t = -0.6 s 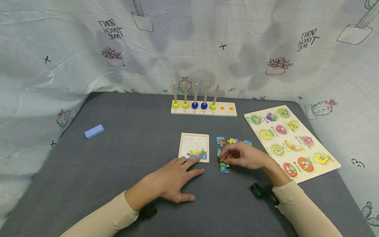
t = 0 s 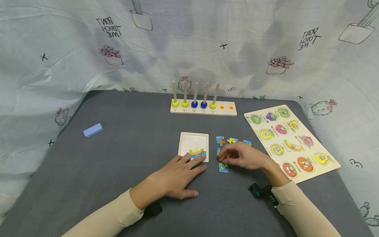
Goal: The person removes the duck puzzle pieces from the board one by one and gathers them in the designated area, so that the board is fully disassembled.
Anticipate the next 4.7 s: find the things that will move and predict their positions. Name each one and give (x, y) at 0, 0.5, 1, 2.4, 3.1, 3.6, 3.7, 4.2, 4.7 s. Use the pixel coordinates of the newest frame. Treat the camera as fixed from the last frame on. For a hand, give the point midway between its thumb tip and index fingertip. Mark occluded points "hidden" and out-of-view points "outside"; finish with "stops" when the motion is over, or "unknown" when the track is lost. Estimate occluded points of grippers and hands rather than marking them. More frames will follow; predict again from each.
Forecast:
yellow and blue jigsaw edge piece: (194, 154) (194, 154) (194, 154) (194, 154) (194, 154) (194, 152) (195, 152) (201, 147) (211, 149)
right hand: (220, 161) (215, 156) (209, 151) (192, 149) (188, 150) (190, 148) (190, 147) (197, 143) (209, 145)

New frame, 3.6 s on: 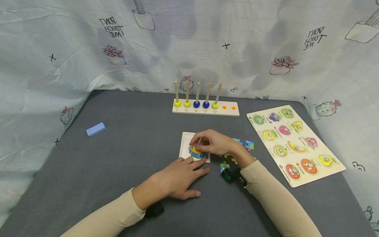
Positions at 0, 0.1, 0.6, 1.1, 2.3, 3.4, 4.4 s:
yellow and blue jigsaw edge piece: (196, 152) (196, 152) (202, 147) (212, 149) (238, 172) stops
right hand: (191, 148) (192, 147) (199, 143) (210, 145) (235, 168) (234, 168) (216, 159)

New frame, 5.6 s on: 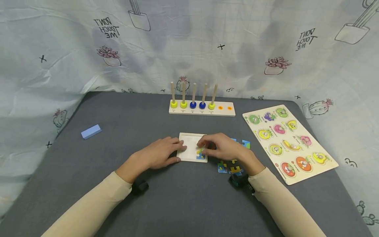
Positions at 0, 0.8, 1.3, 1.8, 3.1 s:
blue and yellow jigsaw corner piece: (201, 154) (201, 155) (200, 155) (204, 153) (239, 165)
right hand: (198, 151) (196, 154) (195, 155) (201, 154) (236, 166)

